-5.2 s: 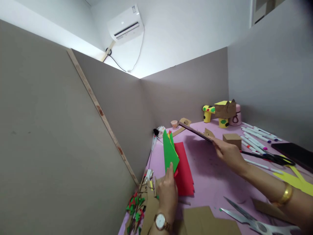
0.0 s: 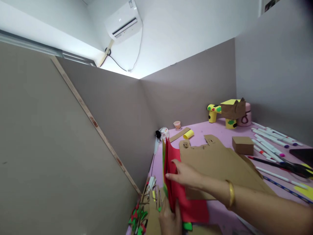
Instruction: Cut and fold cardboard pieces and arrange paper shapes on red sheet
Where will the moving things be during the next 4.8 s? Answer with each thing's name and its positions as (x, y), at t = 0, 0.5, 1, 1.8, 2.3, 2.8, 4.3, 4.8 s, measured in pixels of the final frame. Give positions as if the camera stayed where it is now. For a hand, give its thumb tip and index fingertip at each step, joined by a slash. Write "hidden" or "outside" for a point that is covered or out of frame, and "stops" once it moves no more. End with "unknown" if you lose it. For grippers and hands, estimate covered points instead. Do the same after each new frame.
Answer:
stack of red, yellow and green sheets: (174, 180) (170, 186) (168, 178) (174, 173) (176, 180) (154, 164) hidden hidden
long yellow paper strip: hidden hidden hidden (144, 174) (144, 174) hidden (149, 172) (151, 166)
small black paper rectangle: hidden hidden hidden hidden hidden hidden (167, 180) (164, 172)
white paper strip: hidden hidden hidden (152, 185) (152, 185) hidden (157, 174) (156, 167)
left hand: (174, 200)/(172, 194) (165, 197)/(161, 193) (148, 184)/(149, 183) (165, 181)/(166, 180) (175, 192)/(167, 174) (147, 183)/(144, 179) (156, 175)/(156, 175) (156, 167)/(155, 167)
right hand: (169, 176)/(171, 163) (185, 175)/(178, 171) (202, 171)/(197, 166) (191, 155)/(185, 150) (170, 172)/(166, 168) (188, 146)/(190, 130) unknown

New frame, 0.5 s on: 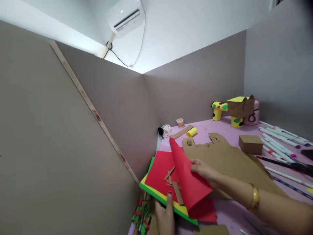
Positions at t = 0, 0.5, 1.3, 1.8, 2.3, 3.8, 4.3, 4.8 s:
stack of red, yellow and green sheets: (174, 183) (173, 175) (180, 170) (181, 177) (159, 160) hidden hidden (232, 177)
long yellow paper strip: hidden hidden (149, 170) (149, 170) hidden (152, 167) (154, 161) (175, 148)
small black paper rectangle: hidden hidden hidden hidden hidden (170, 177) (168, 168) (194, 162)
small yellow paper rectangle: hidden hidden hidden hidden hidden (172, 164) (171, 159) (203, 152)
white paper strip: hidden hidden (156, 181) (156, 181) hidden (161, 170) (159, 163) (186, 152)
left hand: (169, 193)/(164, 189) (153, 180)/(153, 180) (170, 177)/(170, 177) (179, 189)/(171, 171) (152, 179)/(148, 175) (159, 171)/(158, 171) (158, 163)/(157, 163) (190, 158)/(189, 157)
right hand: (190, 172)/(182, 168) (208, 168)/(204, 163) (198, 152)/(191, 146) (175, 169)/(171, 164) (193, 142)/(195, 127) unknown

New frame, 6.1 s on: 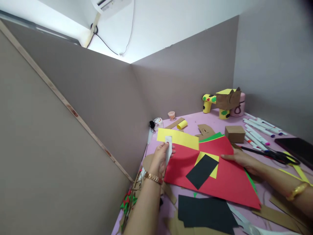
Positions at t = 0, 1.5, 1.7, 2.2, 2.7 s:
long yellow paper strip: (178, 138) (209, 171) stops
white paper strip: (169, 149) (140, 186) stops
red paper flower: hidden (181, 158) (205, 171) stops
left hand: (170, 143)/(172, 145) (177, 155)/(177, 152) (176, 166)/(174, 155) (158, 169)/(158, 164) (161, 168)/(159, 166)

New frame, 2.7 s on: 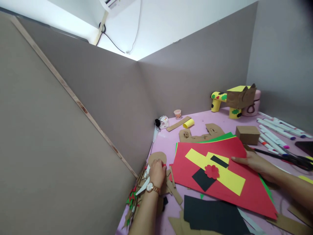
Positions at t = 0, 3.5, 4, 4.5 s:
stack of red, yellow and green sheets: (220, 172) hidden hidden (248, 177)
small red paper petals: (164, 166) (208, 168) stops
left hand: (166, 165)/(164, 163) (178, 174)/(177, 175) (182, 161)/(181, 157) (183, 164)/(181, 161)

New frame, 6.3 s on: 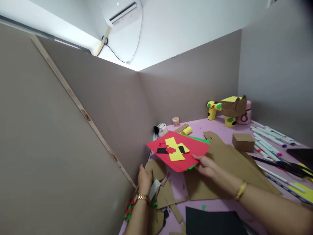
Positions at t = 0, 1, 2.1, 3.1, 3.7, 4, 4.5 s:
stack of red, yellow and green sheets: (177, 150) (165, 152) stops
cardboard circle: (156, 170) (150, 182) outside outside outside outside outside
left hand: (150, 169)/(143, 164) (145, 184)/(139, 179) outside/(198, 231) outside/(197, 232) outside/(209, 223) (207, 224)/(200, 216) outside/(212, 213)

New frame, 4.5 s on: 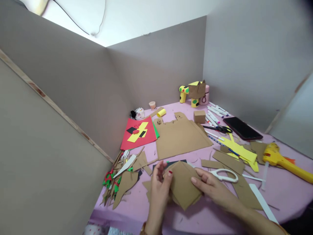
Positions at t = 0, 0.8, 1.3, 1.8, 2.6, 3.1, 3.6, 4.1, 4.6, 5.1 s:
cardboard circle: (186, 180) (177, 176) (177, 179) (188, 167) (138, 146) (130, 146) (130, 146) (130, 146) (128, 147) (131, 143)
square cardboard piece: (184, 187) (181, 183) (179, 184) (151, 180) (165, 196) (161, 185) stops
left hand: (172, 172)/(167, 164) (172, 175)/(172, 171) (173, 177)/(172, 173) (147, 181)/(144, 183) (158, 202)/(155, 189) (145, 176)/(143, 167) (153, 143)/(152, 135) (153, 139)/(156, 137) (141, 155)/(140, 147) (142, 151)/(139, 148)
right hand: (191, 178)/(181, 172) (191, 174)/(186, 180) (188, 186)/(184, 182) (196, 168)/(197, 172) (149, 148)/(149, 150) (200, 137)/(200, 132) unknown

